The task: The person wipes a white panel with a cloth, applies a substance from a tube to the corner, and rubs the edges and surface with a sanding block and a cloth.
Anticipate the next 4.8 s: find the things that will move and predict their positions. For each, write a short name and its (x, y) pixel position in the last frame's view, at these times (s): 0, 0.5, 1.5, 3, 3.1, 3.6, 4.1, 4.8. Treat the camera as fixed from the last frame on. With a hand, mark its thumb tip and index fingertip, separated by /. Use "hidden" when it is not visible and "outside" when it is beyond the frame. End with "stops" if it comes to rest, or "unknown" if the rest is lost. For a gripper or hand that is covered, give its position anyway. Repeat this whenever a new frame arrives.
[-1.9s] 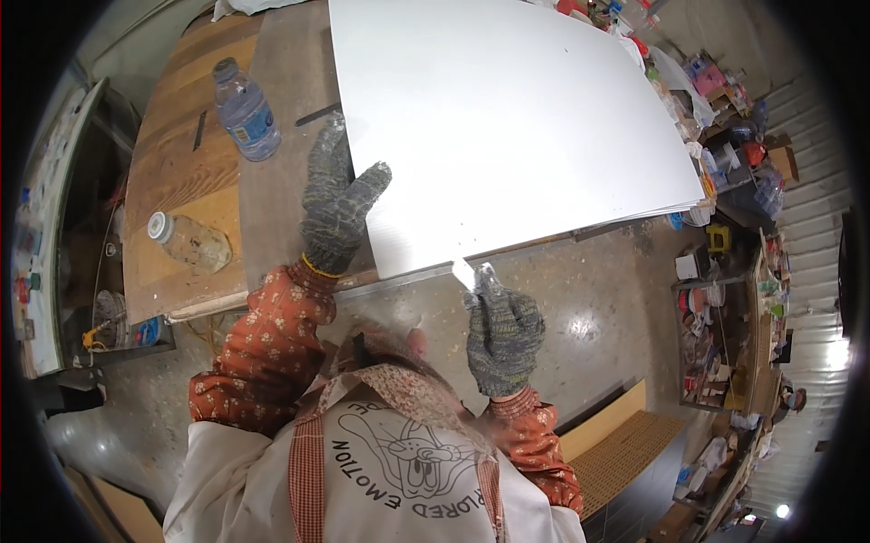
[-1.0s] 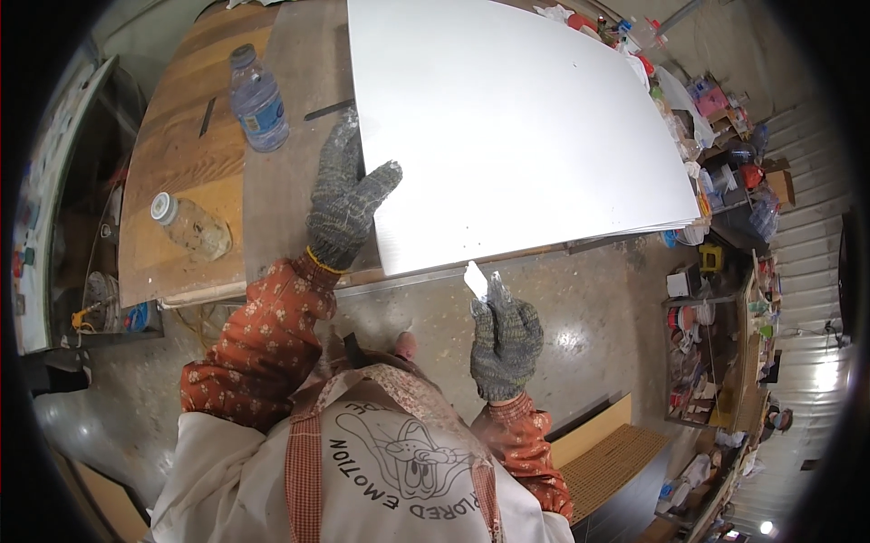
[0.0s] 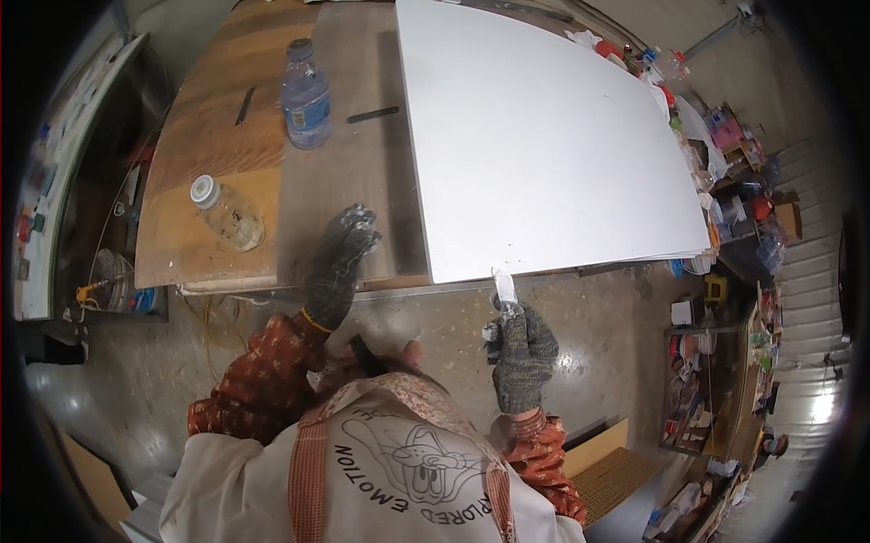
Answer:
small white applicator: (504, 286) (528, 286) (535, 276) (583, 376) (600, 382) (677, 391) (702, 353) (718, 251)
left hand: (360, 246)/(362, 217) (340, 240)/(342, 212) (367, 245)/(369, 216) (542, 354)/(582, 301) (546, 366)/(589, 348) (599, 284)/(614, 260) (689, 274)/(702, 253) (720, 240)/(725, 214)
right hand: (510, 310)/(498, 308) (529, 310)/(517, 303) (544, 303)/(548, 285) (582, 393)/(569, 387) (597, 396)/(586, 388) (677, 401)/(669, 398) (703, 361)/(696, 359) (717, 260)/(719, 253)

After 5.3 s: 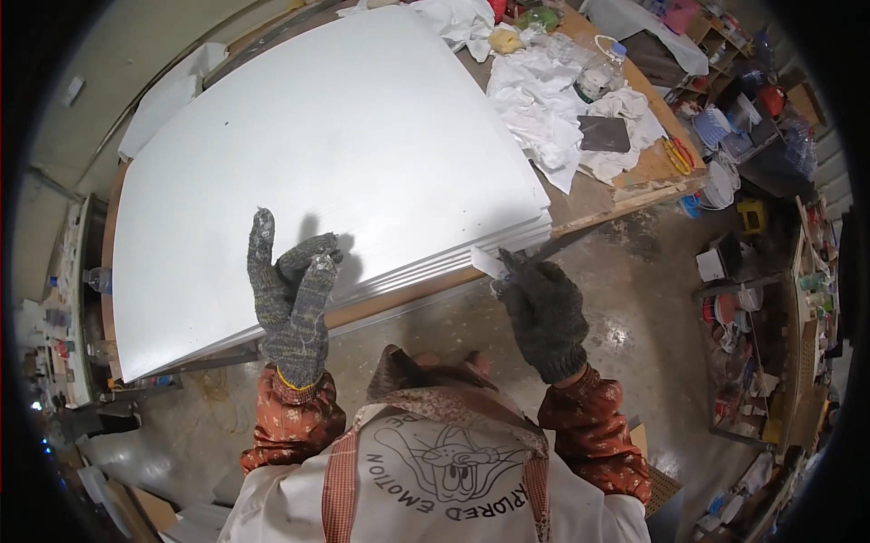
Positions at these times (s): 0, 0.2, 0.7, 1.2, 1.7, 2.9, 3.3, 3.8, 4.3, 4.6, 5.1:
small white applicator: (488, 263) (488, 252) (517, 243) (594, 229) (586, 213) (591, 202) (588, 185) (598, 164) (584, 209) (578, 184) (582, 80)
left hand: (320, 262)/(272, 213) (324, 259)/(267, 212) (342, 246)/(284, 205) (356, 232)/(299, 202) (364, 215)/(303, 193) (353, 206)/(308, 188) (371, 196)/(311, 196) (366, 222)/(306, 230) (362, 227)/(296, 241) (371, 208)/(307, 203) (375, 177)/(302, 180)
right hand: (499, 287)/(503, 251) (512, 275)/(506, 240) (534, 263)/(529, 234) (610, 251)/(606, 223) (600, 230)/(595, 207) (610, 216)/(606, 195) (611, 208)/(601, 188) (618, 165)/(614, 179) (610, 216)/(603, 198) (600, 180)/(590, 172) (602, 83)/(584, 82)

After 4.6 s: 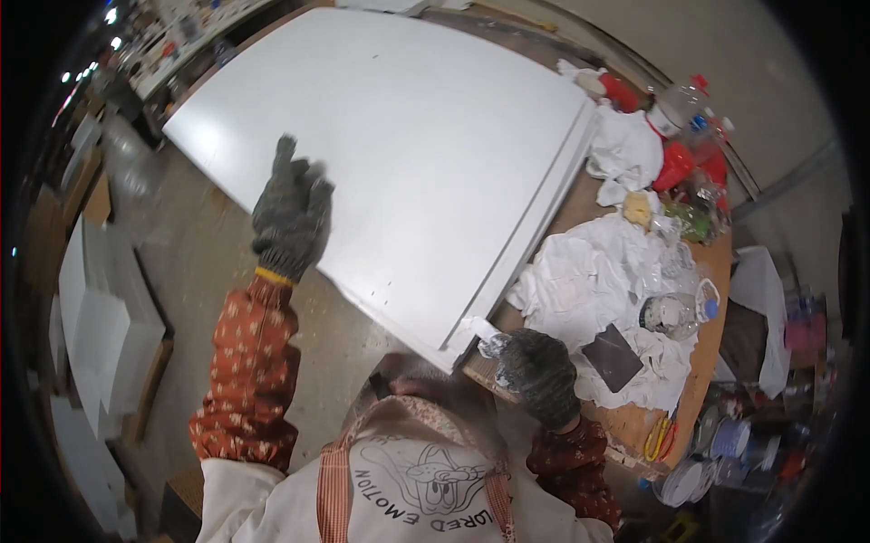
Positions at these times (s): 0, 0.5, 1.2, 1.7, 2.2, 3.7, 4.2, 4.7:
small white applicator: (483, 330) (602, 261) hidden hidden hidden hidden hidden hidden
yellow sponge block: (636, 208) (636, 208) (636, 208) (636, 208) (633, 212) (273, 253) (166, 158) (160, 146)
left hand: (320, 182)/(287, 141) (332, 165)/(289, 126) (341, 160)/(303, 123) (340, 161)/(308, 122) (295, 172)/(288, 164) (150, 338)/(122, 309) (169, 363)/(168, 358) (164, 335)/(165, 337)
right hand: (509, 350)/(503, 333) (617, 282)/(604, 266) (692, 228)/(686, 224) (694, 219)/(681, 208) (635, 219)/(650, 199) (200, 316)/(176, 269) (134, 194)/(133, 167) (129, 169)/(127, 156)

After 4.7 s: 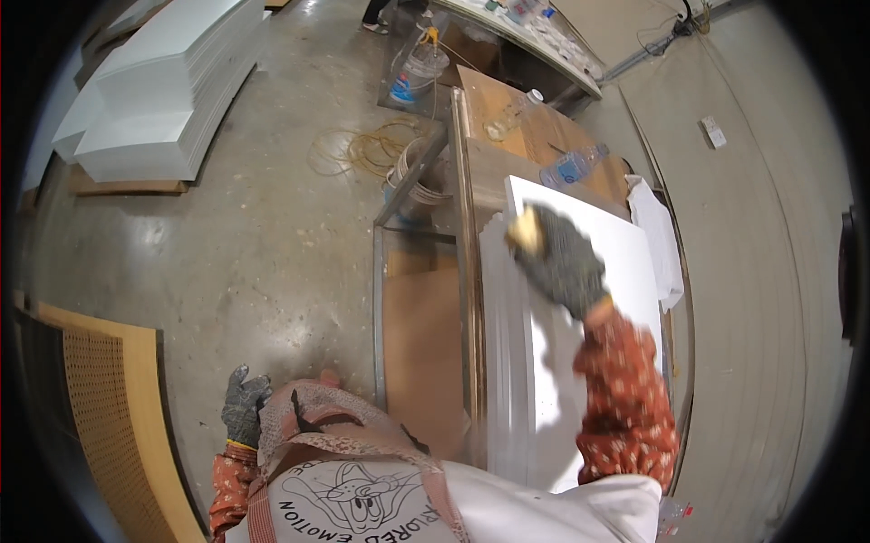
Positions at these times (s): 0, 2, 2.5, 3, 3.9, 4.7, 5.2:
yellow sponge block: (525, 231) (526, 453) outside outside outside stops
white wiping cloth: outside outside outside outside outside (571, 499) (557, 263)
left hand: (259, 384)/(247, 368) (435, 185)/(437, 172) (593, 316)/(616, 280) (633, 481)/(664, 449) outside outside (662, 332)/(674, 306)
right hand: (516, 246)/(528, 210) (612, 414)/(640, 410) outside outside outside outside (651, 542)/(659, 533)

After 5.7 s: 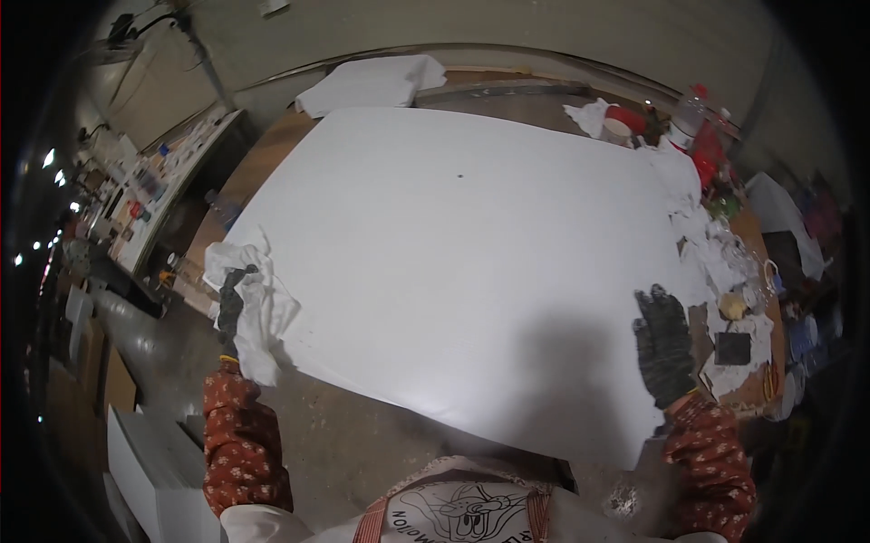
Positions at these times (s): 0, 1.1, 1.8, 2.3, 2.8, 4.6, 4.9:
large white panel: (455, 258) (480, 283) (485, 307) (487, 318) (494, 348) (480, 389) (443, 413)
white wiping cloth: (258, 299) (559, 445) outside (421, 538) outside (508, 508) (513, 511)
dark sanding pad: (733, 349) (733, 349) (733, 349) (733, 349) (733, 349) (444, 486) (393, 492)
left hand: (258, 299)/(258, 288) (606, 462)/(578, 447) outside outside outside outside/(484, 535) outside/(445, 540)
right hand: (643, 324)/(641, 297) (657, 187)/(656, 176) (694, 350)/(694, 327) (705, 392)/(702, 372) (675, 477)/(680, 459) outside outside

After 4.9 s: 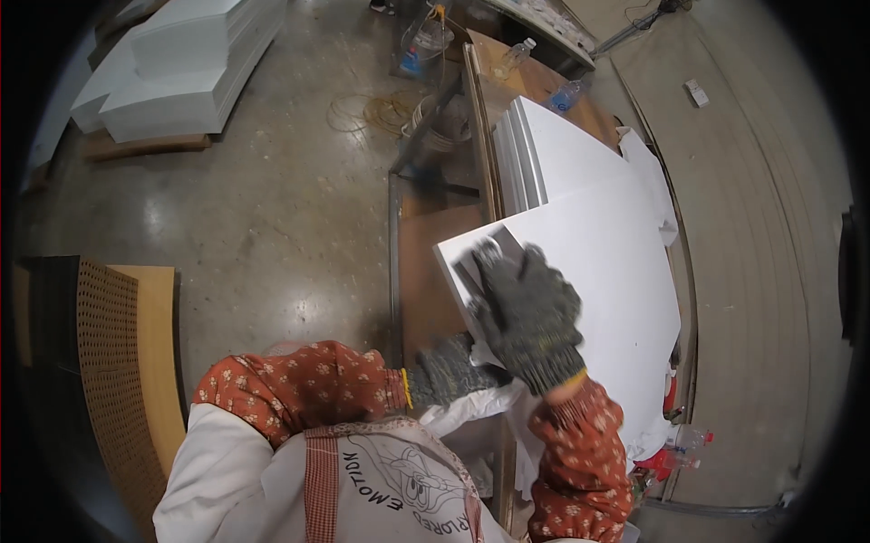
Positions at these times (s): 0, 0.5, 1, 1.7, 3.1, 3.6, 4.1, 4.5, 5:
large white panel: (585, 292) (573, 282) (568, 282) (576, 279) (638, 301) (621, 254) (595, 223) (580, 229) (577, 231)
white wiping cloth: (469, 405) (469, 390) (457, 398) (451, 404) (417, 234) (472, 247) (462, 219) (456, 228) (458, 228)
dark sanding pad: (489, 263) (459, 243) (481, 275) (432, 239) (615, 348) (621, 186) (600, 169) (597, 161) (589, 197)
left hand: (510, 366)/(520, 337) (503, 352)/(524, 330) (514, 354)/(534, 331) (503, 352)/(522, 349) (421, 198)/(425, 193) (477, 236)/(482, 233) (472, 229)/(473, 201) (468, 235)/(475, 229) (469, 228)/(470, 234)
right hand: (484, 298)/(489, 243) (472, 282)/(476, 229) (483, 311)/(483, 255) (444, 279)/(432, 225) (577, 371)/(615, 338) (600, 198)/(604, 185) (592, 187)/(596, 178) (590, 179)/(597, 166) (581, 210)/(589, 192)

